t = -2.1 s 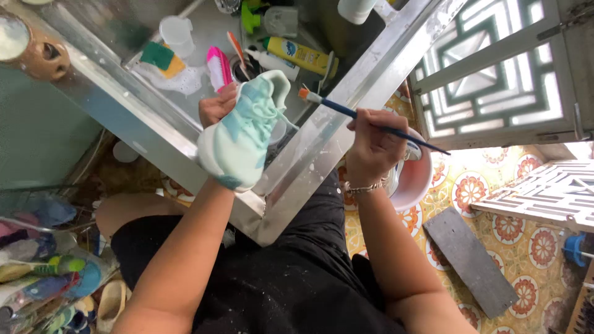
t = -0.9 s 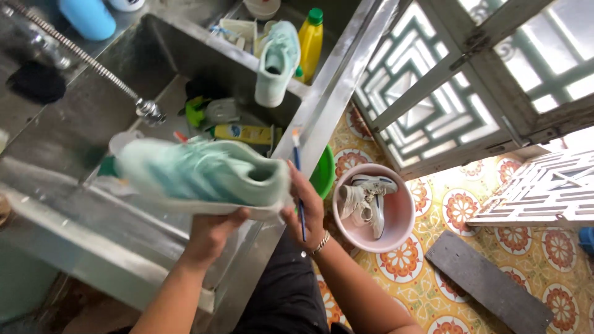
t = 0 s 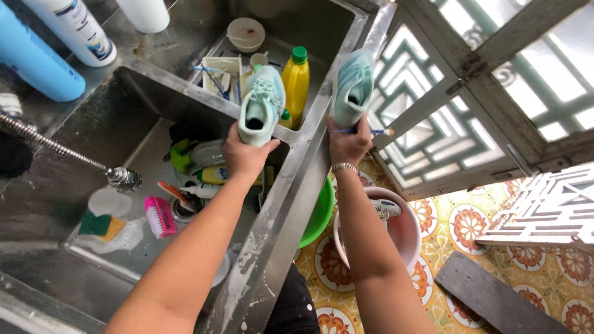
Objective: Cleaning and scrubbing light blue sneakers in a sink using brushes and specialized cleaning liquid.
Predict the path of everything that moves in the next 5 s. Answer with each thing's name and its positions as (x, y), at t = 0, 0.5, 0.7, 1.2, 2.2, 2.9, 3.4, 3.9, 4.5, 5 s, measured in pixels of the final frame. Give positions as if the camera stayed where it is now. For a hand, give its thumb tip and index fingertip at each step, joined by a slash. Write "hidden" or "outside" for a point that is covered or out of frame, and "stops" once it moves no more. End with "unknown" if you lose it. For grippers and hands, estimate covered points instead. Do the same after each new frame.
light blue sneaker: (354, 88) (348, 67) stops
light blue sneaker: (262, 105) (235, 162) (195, 206) (102, 298) outside outside outside outside outside outside
thin blue paintbrush: (368, 132) (342, 180) (289, 285) (208, 284) (91, 281) (155, 218) (157, 231) (159, 246) stops
left hand: (277, 140)/(247, 121) (219, 223)/(192, 194) (180, 279)/(141, 247) outside outside outside outside outside outside outside
right hand: (329, 117)/(355, 106) (348, 158)/(368, 141) (322, 224)/(311, 211) (183, 240)/(172, 231) (174, 239)/(169, 233) (187, 237)/(190, 232) (174, 221)/(173, 218) (175, 186)/(175, 180) (206, 256)/(213, 249) (207, 257)/(202, 259)

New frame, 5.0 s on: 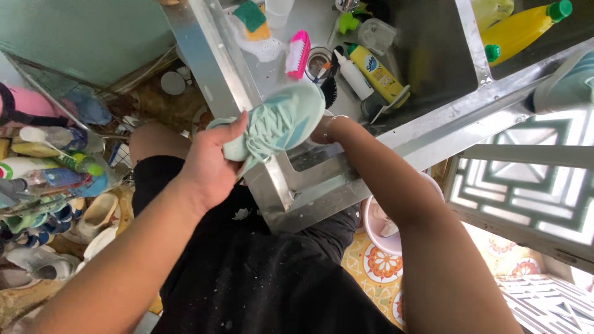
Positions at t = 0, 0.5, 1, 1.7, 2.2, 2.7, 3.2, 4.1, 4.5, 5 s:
light blue sneaker: (274, 124) (288, 146) (294, 172) (295, 169) (290, 165) (300, 168) (303, 177) (307, 184) (307, 184) (305, 178)
orange-handled scrub brush with white head: hidden (400, 137) (371, 178) (376, 174) (330, 186) (363, 178) (389, 170) (352, 186) (385, 171) (360, 171)
left hand: (241, 117)/(262, 118) (294, 155)/(308, 153) (320, 202)/(328, 202) (321, 219)/(326, 192) (318, 215)/(321, 201) (321, 214)/(332, 184) (316, 217)/(327, 186) (312, 194)/(325, 179) (313, 189)/(325, 177) (315, 175)/(326, 168)
right hand: (310, 134)/(302, 132) (389, 144)/(400, 131) (357, 181)/(363, 171) (360, 178)/(362, 173) (334, 189)/(339, 184) (355, 175)/(362, 170) (367, 171)/(372, 165) (350, 183)/(356, 173) (367, 172)/(376, 162) (353, 173)/(359, 162)

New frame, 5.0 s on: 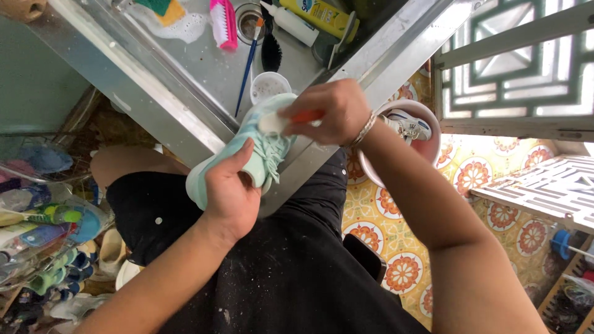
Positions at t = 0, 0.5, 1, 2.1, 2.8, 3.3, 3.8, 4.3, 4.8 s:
orange-handled scrub brush with white head: (291, 119) (305, 106) (318, 96) (320, 106) (309, 113) (319, 108) (322, 112) (320, 116) (323, 112)
right hand: (295, 124)/(294, 110) (302, 118)/(301, 102) (307, 113)/(308, 98) (306, 116)/(312, 108) (299, 117)/(308, 109) (305, 117)/(314, 111) (307, 122)/(315, 113) (305, 125)/(313, 117) (308, 122)/(318, 116)

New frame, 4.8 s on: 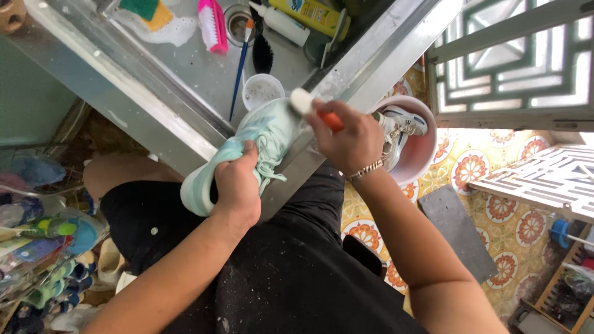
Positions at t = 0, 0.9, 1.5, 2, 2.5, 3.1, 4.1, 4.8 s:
light blue sneaker: (243, 154) (240, 157) (256, 142) (243, 140) (262, 138) (247, 152) stops
orange-handled scrub brush with white head: (317, 111) (290, 128) (142, 1) outside outside (307, 127) (322, 110) (312, 114)
left hand: (249, 141)/(260, 135) (248, 142)/(259, 138) (263, 123)/(273, 135) (253, 114)/(270, 119) (265, 122)/(271, 129) (260, 134)/(269, 131) (259, 131)/(268, 128) (261, 135)/(270, 132)
right hand: (303, 122)/(313, 115) (293, 126)/(298, 117) (165, 35)/outside outside (167, 2)/outside (305, 135)/(309, 123) (316, 114)/(322, 106) (308, 120)/(313, 112)

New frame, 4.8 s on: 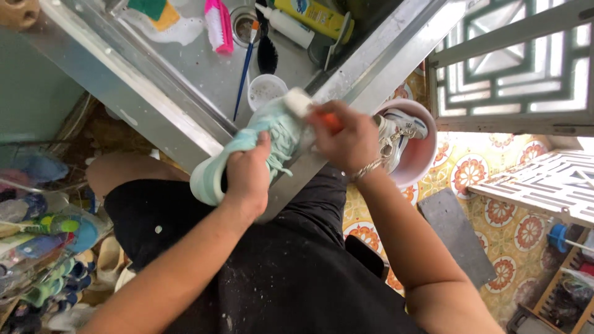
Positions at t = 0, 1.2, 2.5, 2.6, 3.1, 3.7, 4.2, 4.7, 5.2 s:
light blue sneaker: (251, 148) (251, 150) (263, 132) (262, 132) (264, 135) (256, 110) (232, 105) (204, 97) (226, 116)
orange-handled scrub brush with white head: (314, 112) (314, 130) (316, 135) (320, 125) (334, 104) (308, 124) (295, 105) (296, 83) (298, 62)
left hand: (263, 133)/(273, 130) (271, 139)/(281, 135) (232, 125)/(257, 119) (227, 126)/(255, 118) (224, 130)/(250, 123) (213, 125)/(243, 108) (178, 119)/(229, 101) (133, 118)/(200, 88) (133, 122)/(208, 99)
right hand: (310, 118)/(315, 111) (309, 132)/(319, 132) (315, 137)/(318, 137) (312, 127)/(322, 125) (324, 106)/(337, 102) (305, 126)/(311, 122) (300, 109)/(304, 107) (260, 106)/(252, 96) (293, 70)/(293, 60)

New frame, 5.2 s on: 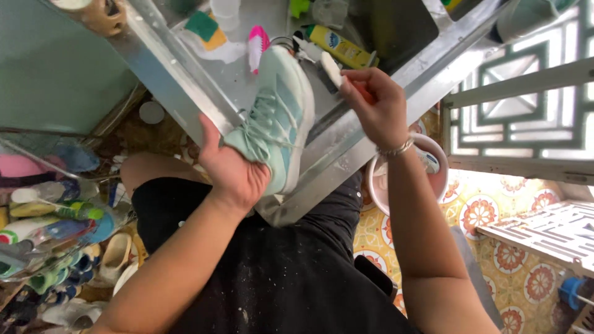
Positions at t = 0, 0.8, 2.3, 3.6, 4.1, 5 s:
light blue sneaker: (277, 121) (295, 132) (322, 117) (330, 123) (317, 128) (291, 146)
orange-handled scrub brush with white head: (346, 82) (332, 130) (351, 128) (314, 166) (385, 112) (355, 130)
left hand: (198, 115)/(262, 104) (239, 88)/(298, 86) (243, 112)/(321, 109) (260, 123)/(325, 127) (262, 129)/(321, 118) (275, 156)/(311, 142)
right hand: (340, 88)/(341, 80) (326, 132)/(334, 126) (346, 134)/(353, 130) (313, 175)/(317, 166) (376, 111)/(388, 112) (348, 145)/(354, 134)

